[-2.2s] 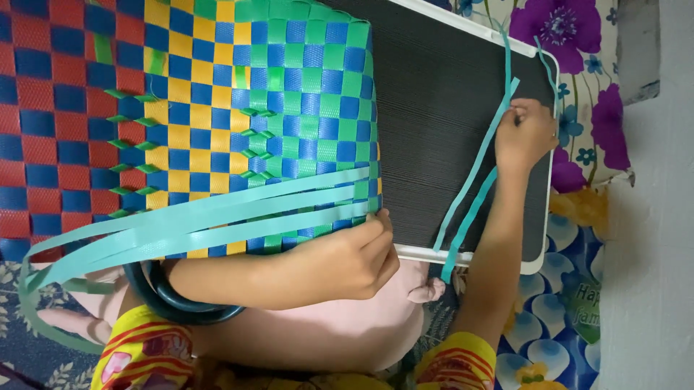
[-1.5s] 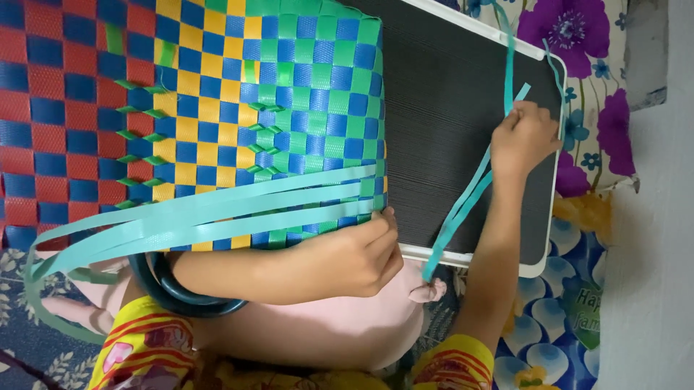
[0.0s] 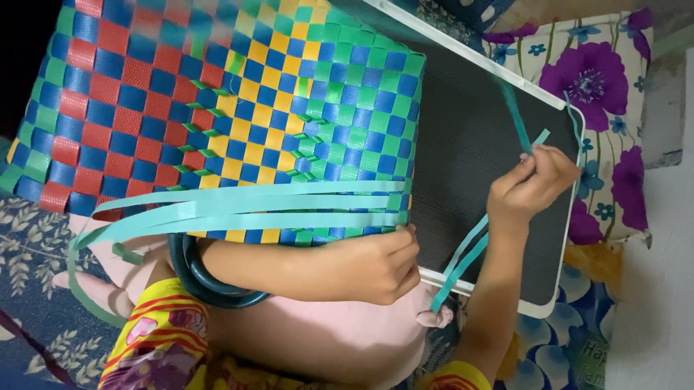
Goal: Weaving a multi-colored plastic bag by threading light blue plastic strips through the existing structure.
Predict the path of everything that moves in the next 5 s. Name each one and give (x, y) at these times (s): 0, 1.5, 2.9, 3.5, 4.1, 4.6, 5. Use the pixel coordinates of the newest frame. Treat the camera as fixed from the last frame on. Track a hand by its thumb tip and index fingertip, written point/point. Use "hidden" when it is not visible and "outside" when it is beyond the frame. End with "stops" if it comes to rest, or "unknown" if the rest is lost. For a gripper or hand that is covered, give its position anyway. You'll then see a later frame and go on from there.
long teal plastic strip: (499, 81) (458, 159) (521, 184) (537, 200) (544, 165) (497, 123) (504, 135)
right hand: (532, 154)/(530, 146) (551, 154)/(542, 138) (446, 175)/(430, 180) (429, 173)/(425, 173) (420, 187)/(419, 157) (423, 173)/(427, 189) (419, 164)/(429, 194)

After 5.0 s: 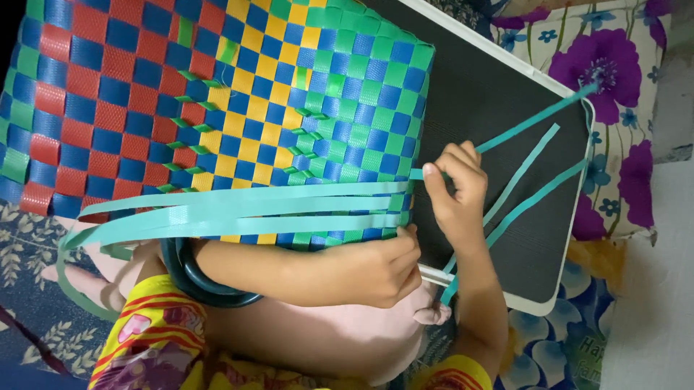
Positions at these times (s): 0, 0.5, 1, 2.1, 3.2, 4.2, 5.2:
long teal plastic strip: (515, 130) (496, 107) (503, 126) (458, 182) (423, 159) (348, 149) (314, 126)
right hand: (426, 160)/(435, 191) (410, 157)/(422, 177) (419, 169)/(428, 185) (435, 174)/(442, 178) (436, 153)/(431, 171) (426, 167)/(427, 185) (421, 190)/(430, 196)

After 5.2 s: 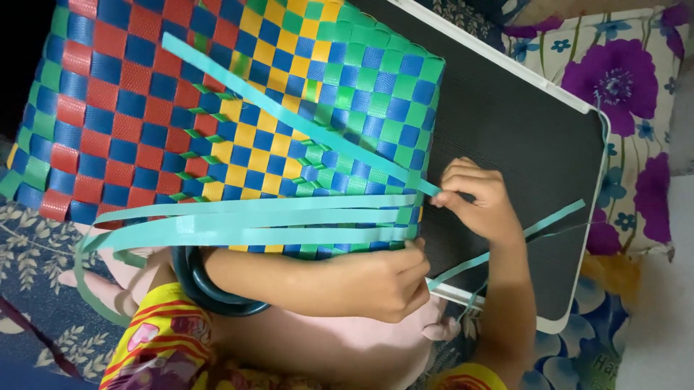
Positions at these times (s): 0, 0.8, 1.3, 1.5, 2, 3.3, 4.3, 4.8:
long teal plastic strip: (320, 134) (277, 126) (243, 118) (247, 116) (219, 132) (210, 185) (203, 194) (198, 144)
right hand: (427, 199)/(437, 205) (438, 204)/(448, 200) (431, 193)/(445, 210) (438, 199)/(450, 204) (434, 184)/(443, 191) (432, 170)/(432, 185) (427, 179)/(426, 192) (445, 170)/(428, 195)

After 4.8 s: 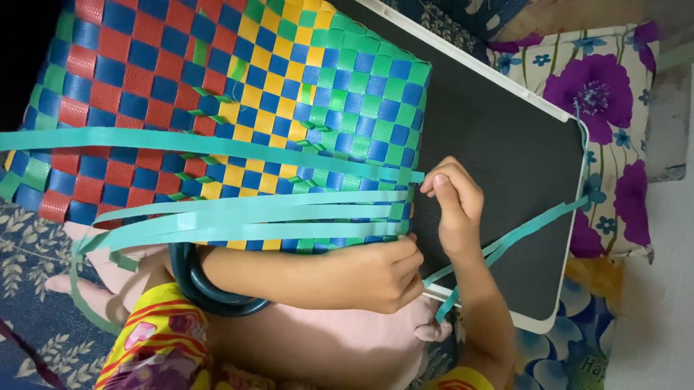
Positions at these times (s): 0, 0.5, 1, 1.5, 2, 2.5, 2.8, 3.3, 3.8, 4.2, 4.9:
long teal plastic strip: (201, 144) (201, 143) (205, 97) (196, 159) stops
short teal plastic strip: (506, 244) (506, 244) (506, 244) (506, 244) (506, 244) (506, 244) (506, 244) (506, 244) (502, 252) (499, 218) (494, 242)
right hand: (439, 171)/(423, 195) (444, 167)/(424, 186) (433, 175)/(413, 191) (436, 180)/(410, 183) (435, 183)/(408, 186) (437, 182)/(410, 183) (435, 182)/(410, 182) (476, 160)/(458, 152) (548, 191)/(571, 218) (544, 154)/(552, 136) (460, 182)/(453, 179)

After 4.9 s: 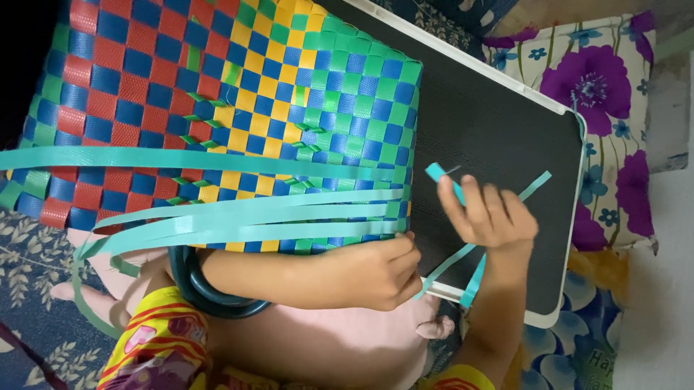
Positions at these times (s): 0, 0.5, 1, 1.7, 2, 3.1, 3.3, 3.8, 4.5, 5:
short teal plastic strip: (488, 238) (534, 211) (486, 209) (501, 176) (645, 128) (535, 131) (525, 129) (518, 153) (500, 179) (478, 190)
left hand: (399, 263)/(409, 266) (399, 268)/(406, 263) (401, 268)/(406, 266) (398, 268)/(406, 265) (396, 272)/(406, 266) (398, 269)/(408, 264) (398, 268)/(408, 263) (401, 271)/(406, 265) (400, 265)/(408, 268) (389, 284)/(396, 277)
right hand: (454, 180)/(447, 177) (537, 183)/(517, 175) (570, 156)/(586, 156) (586, 154)/(587, 147) (631, 158)/(624, 152) (555, 153)/(546, 154) (537, 148)/(536, 139) (509, 155)/(536, 135) (451, 186)/(451, 194) (428, 175)/(427, 169)

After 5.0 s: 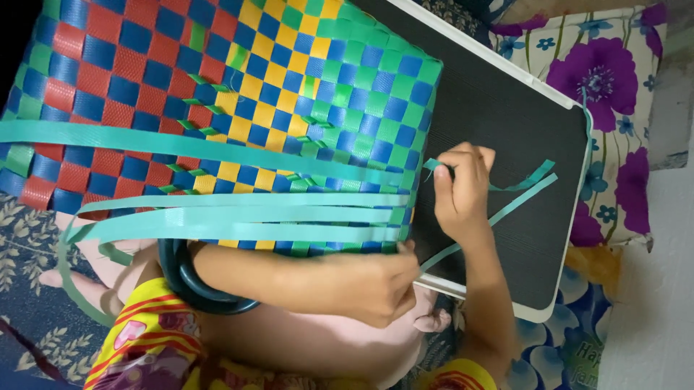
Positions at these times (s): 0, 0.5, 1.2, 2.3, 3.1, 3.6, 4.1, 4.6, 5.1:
short teal plastic strip: (493, 187) (488, 180) (487, 194) (486, 199) (478, 206) (488, 190) (487, 150) (486, 144) (484, 150)
left hand: (393, 278)/(401, 272) (401, 299)/(418, 290) (389, 299)/(399, 296) (388, 291)/(398, 287) (383, 295)/(396, 285) (386, 288)/(399, 282) (386, 283)/(392, 283) (387, 286)/(393, 285) (388, 289)/(394, 285)
right hand: (439, 168)/(438, 161) (429, 180)/(429, 182) (427, 167)/(426, 177) (438, 181)/(441, 200) (420, 172)/(425, 195) (424, 183)/(428, 180) (435, 169)/(433, 173) (437, 170)/(441, 163) (430, 178)/(431, 163)

